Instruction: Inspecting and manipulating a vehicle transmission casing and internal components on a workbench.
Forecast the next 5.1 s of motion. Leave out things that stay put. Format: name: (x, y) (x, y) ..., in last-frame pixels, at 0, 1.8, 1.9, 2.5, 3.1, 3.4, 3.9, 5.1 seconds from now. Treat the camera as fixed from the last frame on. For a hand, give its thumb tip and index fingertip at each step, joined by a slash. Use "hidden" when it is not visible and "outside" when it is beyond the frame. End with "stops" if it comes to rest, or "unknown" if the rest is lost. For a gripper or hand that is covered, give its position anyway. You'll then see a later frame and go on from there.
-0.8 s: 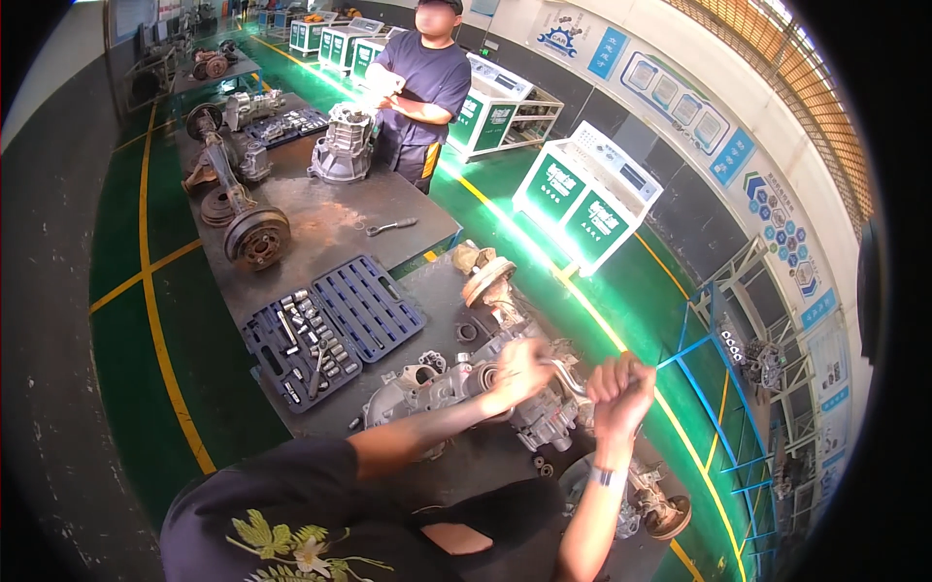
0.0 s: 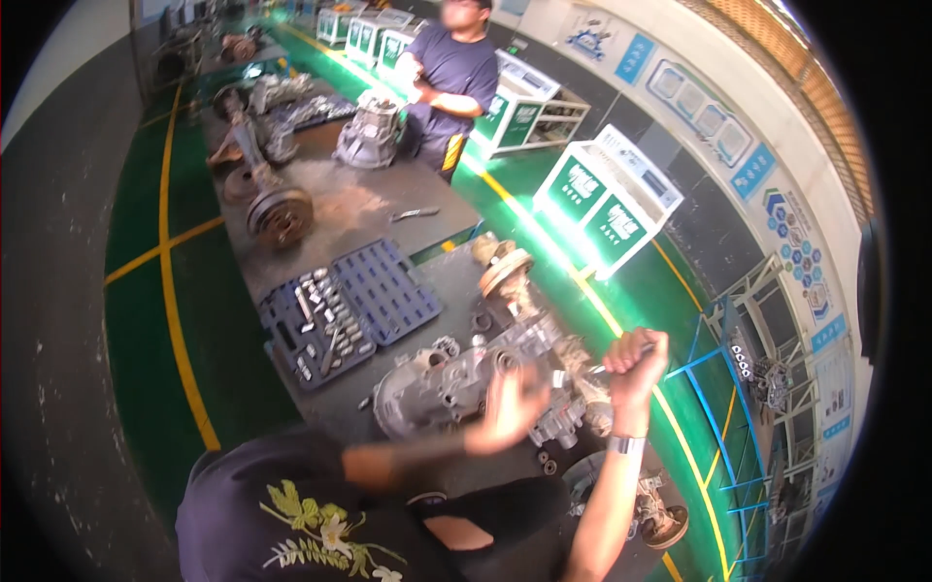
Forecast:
gray metal transmission casing cover: (478, 378) (478, 378) (478, 378) (478, 378) (478, 378) (478, 378) (443, 385) (599, 436)
bent silver metal tube: (599, 370) (548, 535) (536, 528) (522, 527) stops
left hand: (552, 387)/(544, 381) (430, 396)/(449, 393) (435, 399)/(454, 396) (376, 454)/(392, 449) (373, 453)/(383, 448) (384, 455)/(395, 442) (441, 410)/(434, 355) (432, 430)/(412, 365)
right hand: (651, 326)/(641, 358) (538, 493)/(529, 506) (520, 481)/(513, 490) (466, 460)/(470, 458) (559, 409)/(566, 398) (525, 395)/(528, 381) (462, 377)/(462, 353) (657, 407)/(680, 388)

